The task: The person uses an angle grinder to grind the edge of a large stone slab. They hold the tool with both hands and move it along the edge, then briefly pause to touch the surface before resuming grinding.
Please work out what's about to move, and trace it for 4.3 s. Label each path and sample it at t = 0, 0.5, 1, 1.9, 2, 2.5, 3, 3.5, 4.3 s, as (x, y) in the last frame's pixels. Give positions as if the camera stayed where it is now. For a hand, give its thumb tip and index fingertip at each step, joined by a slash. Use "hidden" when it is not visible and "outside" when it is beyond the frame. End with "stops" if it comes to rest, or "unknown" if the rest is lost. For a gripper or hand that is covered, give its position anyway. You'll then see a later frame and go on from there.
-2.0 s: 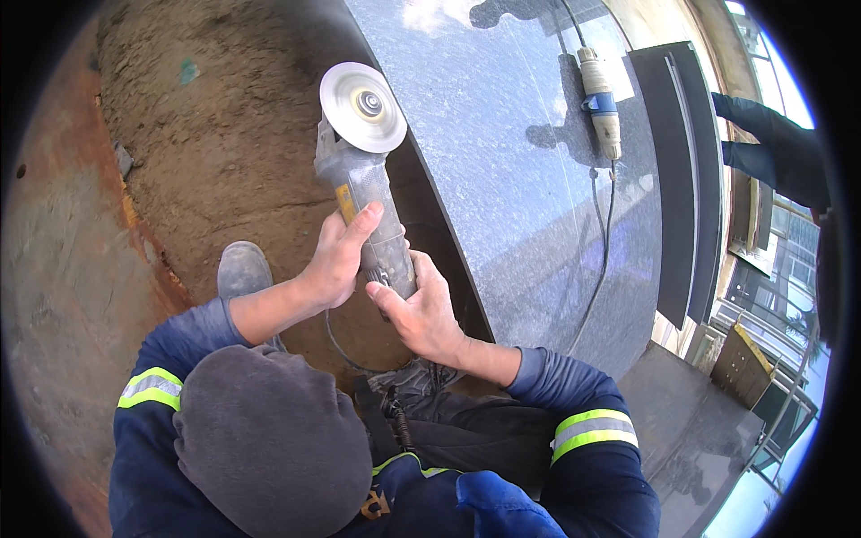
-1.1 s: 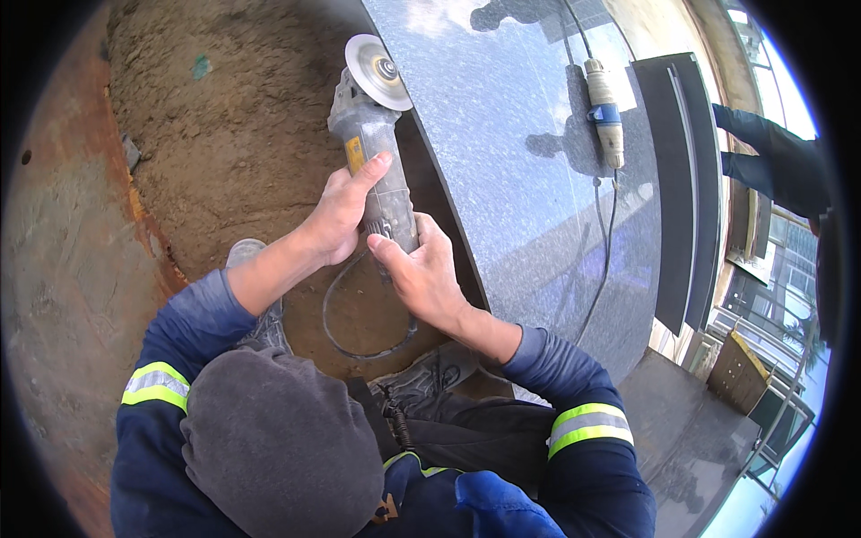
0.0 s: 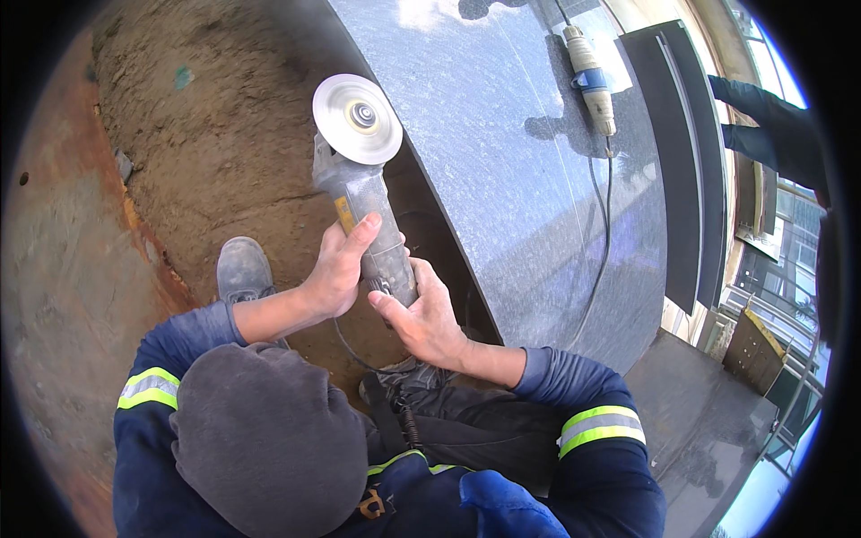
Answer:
gray angle grinder: (365, 196) (358, 176) (354, 159) (361, 197) (363, 201) (369, 205) (362, 181) (357, 160) (367, 204)
left hand: (369, 215)/(387, 217) (365, 193)/(385, 201) (361, 172)/(381, 187) (366, 212)/(385, 219) (367, 219)/(387, 224) (374, 225)/(391, 228) (369, 198)/(387, 207) (364, 176)/(383, 190) (374, 225)/(390, 228)
right hand: (372, 296)/(393, 265) (368, 274)/(387, 251) (365, 258)/(383, 241) (368, 295)/(387, 268) (369, 301)/(388, 272) (375, 304)/(394, 275) (371, 284)/(391, 257) (367, 258)/(383, 242) (376, 306)/(395, 276)

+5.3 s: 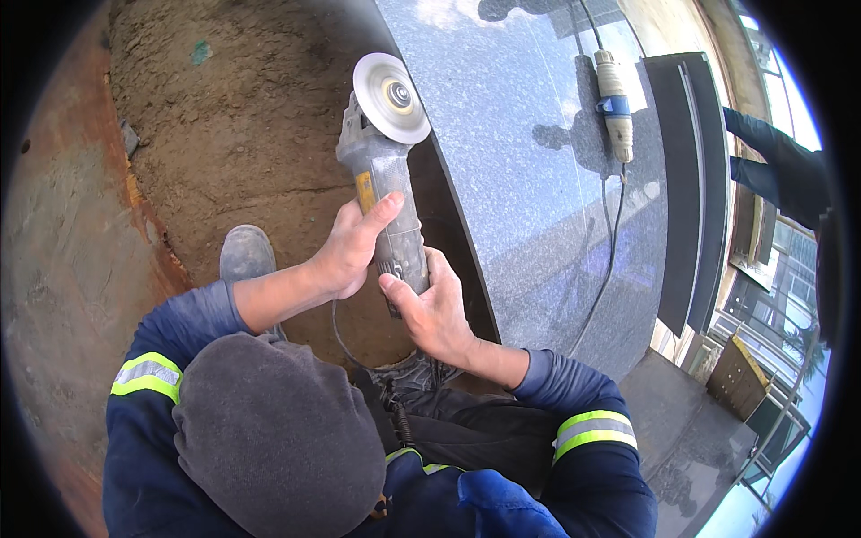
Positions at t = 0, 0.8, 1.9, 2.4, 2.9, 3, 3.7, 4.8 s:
gray angle grinder: (386, 175) (389, 204) (392, 203) (389, 183) (390, 189) (396, 221) (401, 235) (393, 176)
left hand: (394, 193)/(407, 207) (397, 228)/(410, 234) (400, 226)/(415, 234) (395, 199)/(410, 213) (396, 207)/(410, 218) (401, 243)/(414, 247) (411, 262)/(421, 265) (402, 190)/(414, 208)
right hand: (383, 281)/(403, 258) (386, 309)/(404, 278) (390, 306)/(408, 272) (387, 284)/(406, 258) (387, 289)/(404, 264) (391, 321)/(411, 283) (401, 332)/(419, 295) (393, 274)/(409, 251)

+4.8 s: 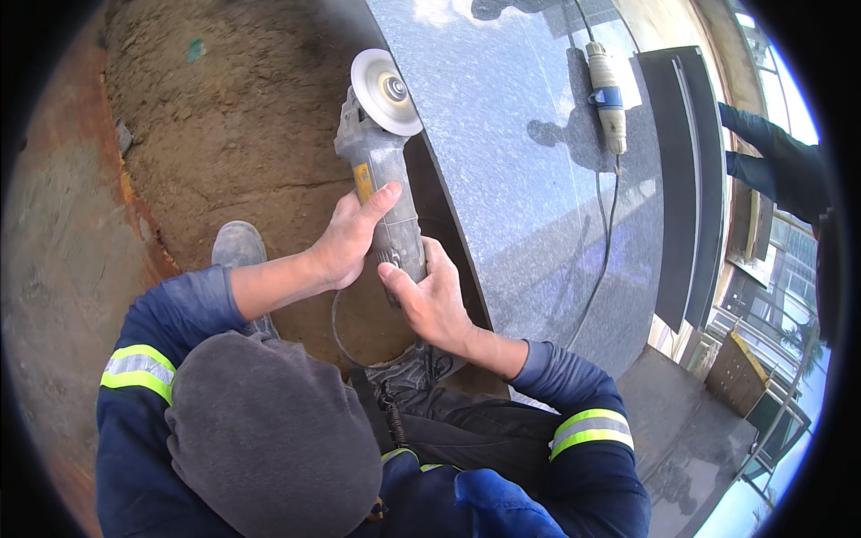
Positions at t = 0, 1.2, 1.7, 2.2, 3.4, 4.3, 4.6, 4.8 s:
gray angle grinder: (383, 168) (393, 229) (389, 202) (388, 171) (398, 244) (391, 210) (388, 194) (390, 183)
left hand: (392, 181)/(406, 200) (405, 256)/(414, 256) (399, 223)/(410, 229) (395, 188)/(408, 202) (410, 269)/(418, 264) (400, 231)/(410, 236) (397, 212)/(409, 221) (397, 200)/(410, 214)
right hand: (384, 267)/(400, 244) (397, 326)/(412, 289) (393, 299)/(408, 271) (390, 268)/(402, 246) (402, 335)/(417, 301) (394, 306)/(410, 277) (391, 291)/(405, 267) (391, 281)/(404, 260)

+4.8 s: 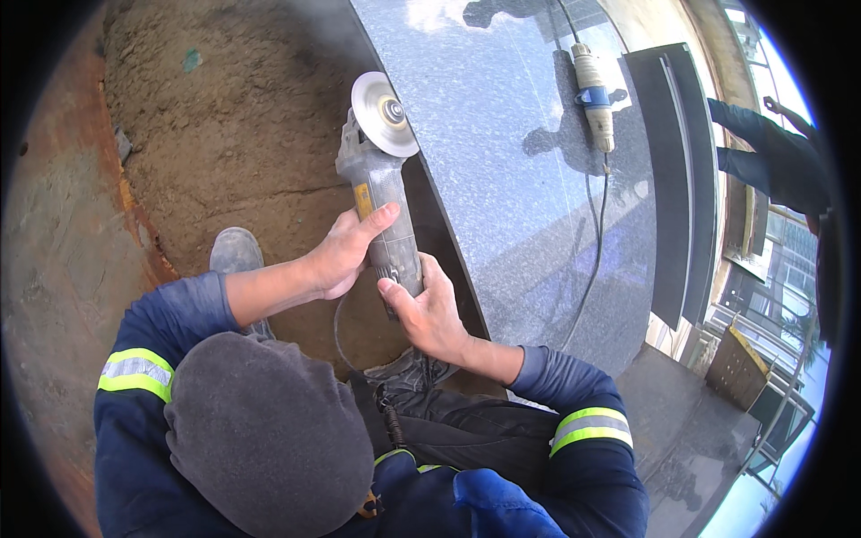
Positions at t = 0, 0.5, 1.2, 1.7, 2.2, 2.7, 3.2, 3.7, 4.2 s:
gray angle grinder: (382, 187) (391, 248) (390, 236) (386, 205) (390, 240) (395, 259) (393, 242) (391, 218) (381, 208)
left hand: (388, 203)/(402, 217) (401, 275)/(409, 272) (399, 259)/(409, 259) (393, 223)/(406, 231) (401, 263)/(411, 264) (405, 283)/(415, 281) (403, 264)/(411, 263) (400, 238)/(410, 243) (383, 228)/(397, 228)
right hand: (384, 282)/(398, 261) (395, 341)/(411, 307) (395, 328)/(409, 294) (389, 303)/(404, 271) (393, 335)/(411, 296) (400, 351)/(417, 312) (400, 333)/(414, 298) (397, 311)/(410, 281) (386, 301)/(396, 260)

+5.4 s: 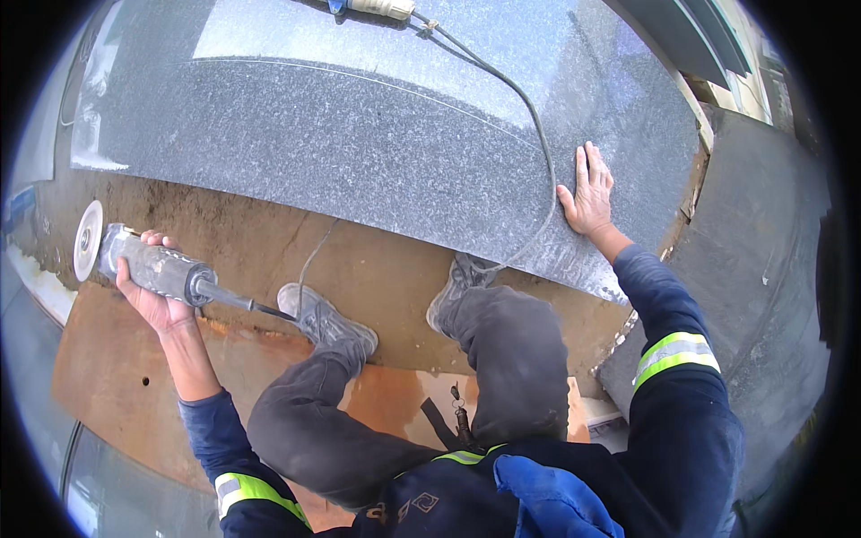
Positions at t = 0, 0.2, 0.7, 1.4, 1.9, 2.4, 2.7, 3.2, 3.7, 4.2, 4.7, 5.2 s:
gray angle grinder: (144, 262) (157, 291) (258, 361) (405, 380) (401, 327) (352, 289) (329, 272) (358, 274) (354, 260) (353, 254) (353, 254) (345, 251)
left hand: (119, 264)/(134, 238) (132, 294)/(152, 265) (234, 365)/(254, 334) (388, 378)/(404, 355) (385, 322)/(396, 298) (337, 283)/(345, 264) (323, 272)/(330, 251) (368, 270)/(373, 250) (364, 259)/(371, 238) (362, 250)/(371, 230) (362, 248)/(372, 229) (355, 243)/(365, 224)
right hand: (557, 184)/(580, 147) (553, 182)/(575, 143) (558, 213)/(572, 144) (556, 202)/(572, 134) (555, 194)/(571, 126) (568, 198)/(581, 126) (560, 192)/(568, 129) (419, 309)/(409, 279) (407, 295)/(398, 275) (404, 292)/(398, 274) (405, 292)/(400, 274) (398, 291)/(393, 274)

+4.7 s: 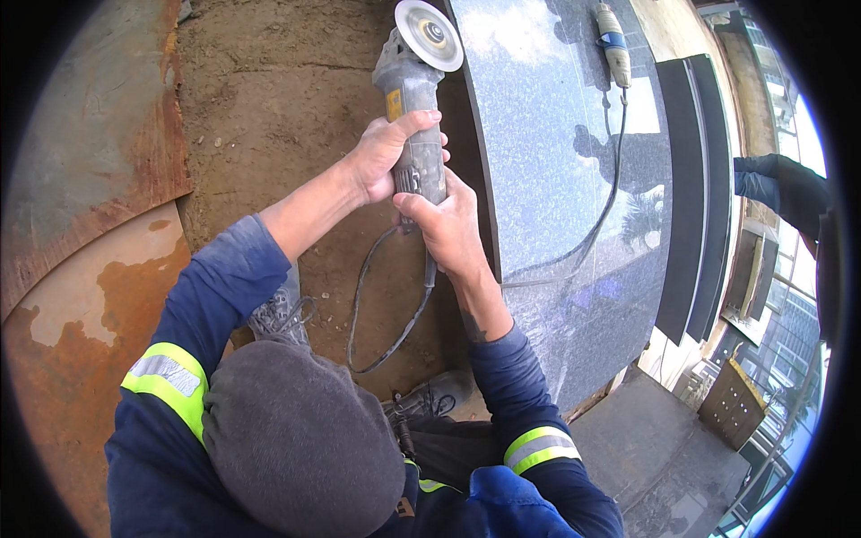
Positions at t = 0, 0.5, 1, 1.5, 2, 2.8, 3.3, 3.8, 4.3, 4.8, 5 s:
gray angle grinder: (416, 109) (415, 97) (416, 79) (416, 60) (414, 88) (417, 86) (417, 70) (418, 66) (418, 115) (417, 94) (419, 85)
left hand: (435, 114)/(436, 127) (438, 103)/(436, 118) (439, 83)/(431, 100) (439, 62)/(430, 80) (435, 90)/(429, 108) (439, 87)/(431, 108) (441, 68)/(431, 89) (442, 68)/(431, 87) (441, 113)/(434, 131) (441, 94)/(433, 117) (443, 86)/(434, 105)
right hand: (402, 196)/(406, 184) (402, 185)/(404, 173) (398, 160)/(401, 151) (396, 130)/(398, 128) (395, 171)/(400, 160) (398, 168)/(400, 158) (399, 142)/(401, 137) (401, 139)/(402, 134) (404, 201)/(405, 187) (402, 177)/(405, 165) (402, 164)/(404, 153)

